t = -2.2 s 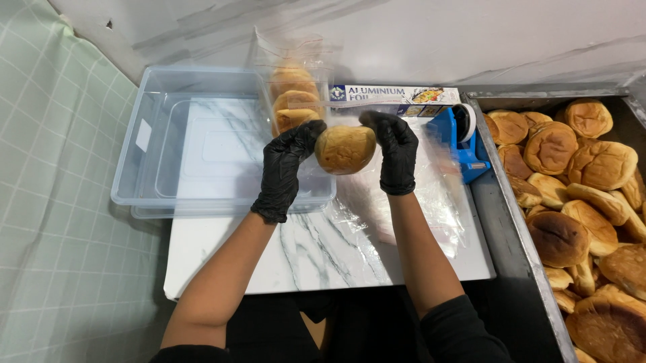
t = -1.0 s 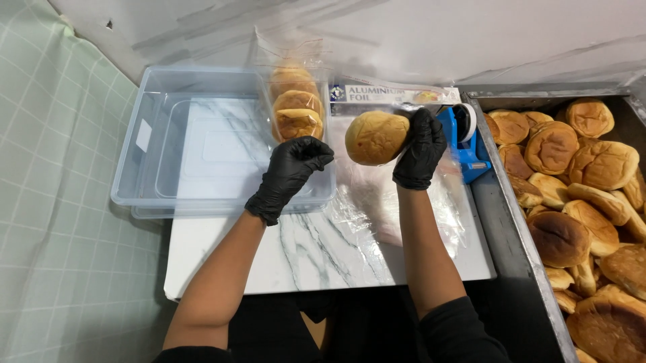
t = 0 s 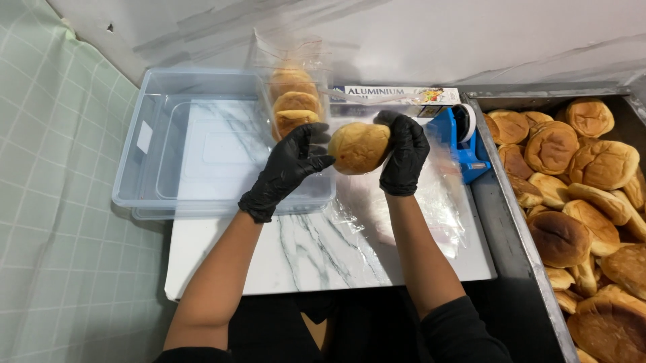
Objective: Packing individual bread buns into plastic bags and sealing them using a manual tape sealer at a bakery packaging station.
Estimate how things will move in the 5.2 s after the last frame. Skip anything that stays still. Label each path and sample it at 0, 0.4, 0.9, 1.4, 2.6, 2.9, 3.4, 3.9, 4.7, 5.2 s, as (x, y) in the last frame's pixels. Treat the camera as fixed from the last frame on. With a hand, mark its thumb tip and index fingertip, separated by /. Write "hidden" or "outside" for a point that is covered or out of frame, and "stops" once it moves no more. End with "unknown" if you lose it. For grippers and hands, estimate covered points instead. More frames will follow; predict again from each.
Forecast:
bun in a clear plastic bag: (359, 147) (348, 153) (338, 147) (331, 135) (329, 133) (328, 131) (326, 131) (327, 132) (341, 148) (375, 135)
left hand: (333, 160)/(326, 128) (342, 170)/(332, 136) (336, 156)/(323, 136) (332, 141)/(320, 129) (325, 140)/(312, 126) (324, 141)/(311, 125) (320, 140)/(308, 124) (322, 142)/(310, 123) (332, 158)/(324, 137) (328, 152)/(325, 146)
right hand: (402, 116)/(394, 114) (387, 123)/(376, 119) (459, 104)/(452, 101) (544, 121)/(590, 139) (369, 129)/(367, 122) (364, 134)/(364, 134) (359, 141)/(360, 138) (358, 144)/(363, 135) (377, 120)/(361, 116) (421, 108)/(400, 105)

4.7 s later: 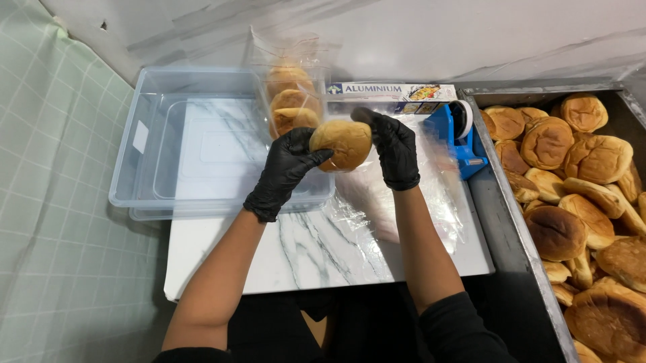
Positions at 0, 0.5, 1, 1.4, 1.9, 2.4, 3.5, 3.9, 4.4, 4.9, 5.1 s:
bun in a clear plastic bag: (341, 144) (374, 130) (349, 146) (308, 130) (289, 145) (296, 140) stops
left hand: (333, 153)/(324, 133) (328, 148)/(325, 142) (338, 163)/(328, 130) (303, 143)/(291, 122) (278, 155)/(271, 138) (288, 142)/(277, 125) (316, 167)/(309, 145) (372, 223)/(383, 196) (377, 228)/(379, 188) stops
right hand: (377, 116)/(361, 112) (421, 103)/(399, 100) (394, 115)/(382, 116) (394, 111)/(377, 107) (419, 104)/(396, 99) (424, 101)/(398, 98) (426, 101)/(405, 99) (372, 143)/(382, 118) (391, 137)/(396, 116) (383, 139)/(400, 114) (397, 124)/(401, 114)

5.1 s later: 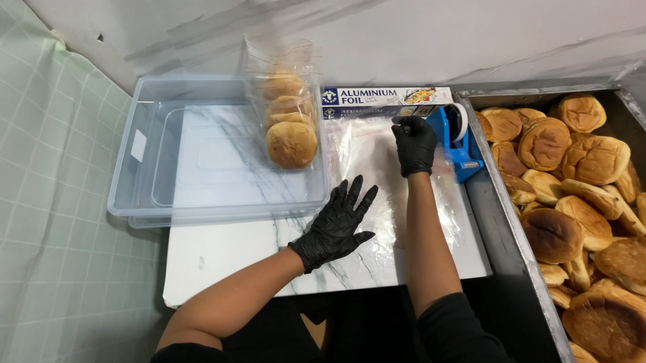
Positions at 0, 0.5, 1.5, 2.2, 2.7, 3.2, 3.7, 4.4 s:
clear plastic bag: (378, 166) (375, 121) (337, 163) (335, 162) (327, 149) (318, 159) (352, 144) (329, 181)
left hand: (374, 235)/(377, 191) (351, 192)/(350, 156) (302, 144)/(299, 130) (308, 146)/(302, 151) (289, 142)/(277, 143) (287, 188)/(298, 142) (296, 150)/(270, 98) (309, 157)/(304, 136)
right hand: (392, 127)/(396, 117) (412, 110)/(411, 108) (371, 133)/(370, 129) (369, 125)/(365, 124) (371, 131)/(382, 126) (334, 153)/(345, 116) (363, 146)/(368, 115) (352, 138)/(355, 126)

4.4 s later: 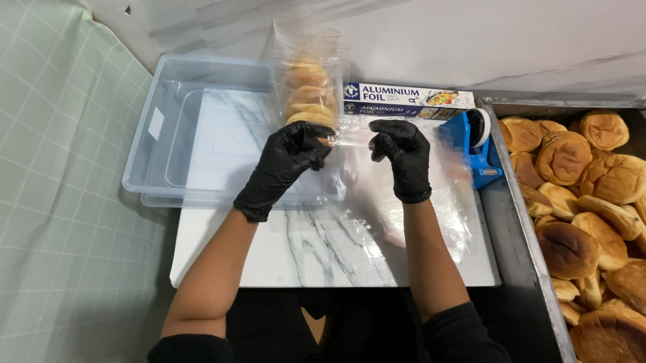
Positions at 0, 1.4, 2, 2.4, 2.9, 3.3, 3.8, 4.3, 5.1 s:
clear plastic bag: (348, 176) (344, 166) (347, 171) (341, 172) (338, 168) (337, 167) (341, 167) (345, 168) (328, 170)
left hand: (331, 150)/(329, 129) (327, 149)/(322, 149) (331, 145)/(324, 134) (329, 145)/(320, 152) (320, 140)/(315, 146) (316, 132)/(314, 146) (319, 143)/(315, 137) (327, 152)/(327, 141) (314, 127)/(324, 146)
right hand: (376, 135)/(379, 123) (371, 135)/(378, 136) (363, 142)/(372, 134) (370, 142)/(377, 138) (372, 140)/(371, 135) (366, 147)/(369, 133) (368, 139)/(372, 131) (370, 137)/(373, 130) (384, 127)/(376, 123)

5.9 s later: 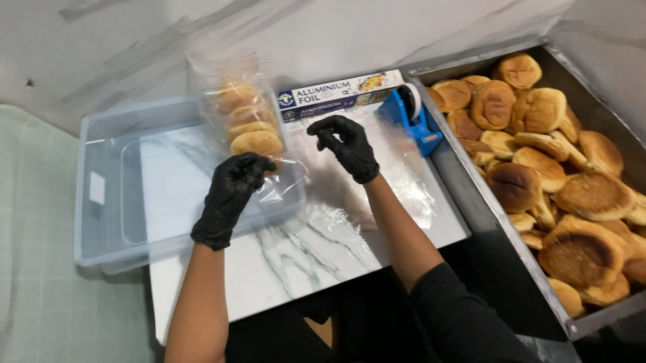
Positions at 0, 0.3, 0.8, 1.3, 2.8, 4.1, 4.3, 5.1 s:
clear plastic bag: (284, 184) (279, 184) (283, 185) (282, 188) (279, 186) (288, 199) (290, 201) (292, 193)
creased golden bun: (539, 110) (539, 110) (539, 110) (540, 111) (547, 65) (296, 141) (295, 143) (295, 164)
left hand: (268, 161)/(272, 163) (271, 161)/(276, 168) (275, 163)/(279, 170) (276, 165)/(280, 172) (268, 165)/(272, 165) (281, 175)/(278, 189) (280, 175)/(278, 187) (270, 165)/(271, 176)
right hand: (315, 131)/(310, 126) (361, 105)/(359, 98) (560, 92)/(559, 93) (530, 121)/(557, 110) (531, 84)/(573, 56) (308, 143)/(298, 125) (309, 172)/(296, 126) (298, 165)/(291, 123)

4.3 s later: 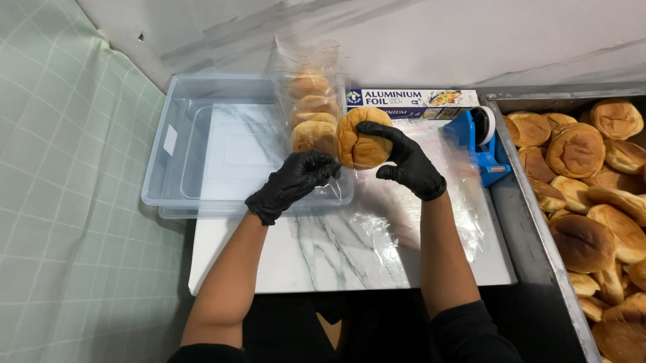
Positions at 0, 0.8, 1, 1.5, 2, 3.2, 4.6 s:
clear plastic bag: (343, 194) (348, 187) (346, 188) (346, 188) (345, 187) (344, 184) (336, 131)
creased golden bun: (364, 138) (358, 159) (355, 163) (358, 162) (356, 166) (344, 185) (343, 134)
left hand: (341, 167)/(335, 177) (334, 154)/(331, 165) (333, 154)/(328, 161) (330, 154)/(328, 164) (326, 152)/(327, 159) (317, 147)/(322, 140) (330, 144)/(324, 118)
right hand: (370, 170)/(368, 122) (361, 161)/(365, 118) (360, 162)/(358, 126) (367, 153)/(363, 124) (366, 156)/(361, 129) (351, 183)/(341, 150) (392, 128)/(382, 117)

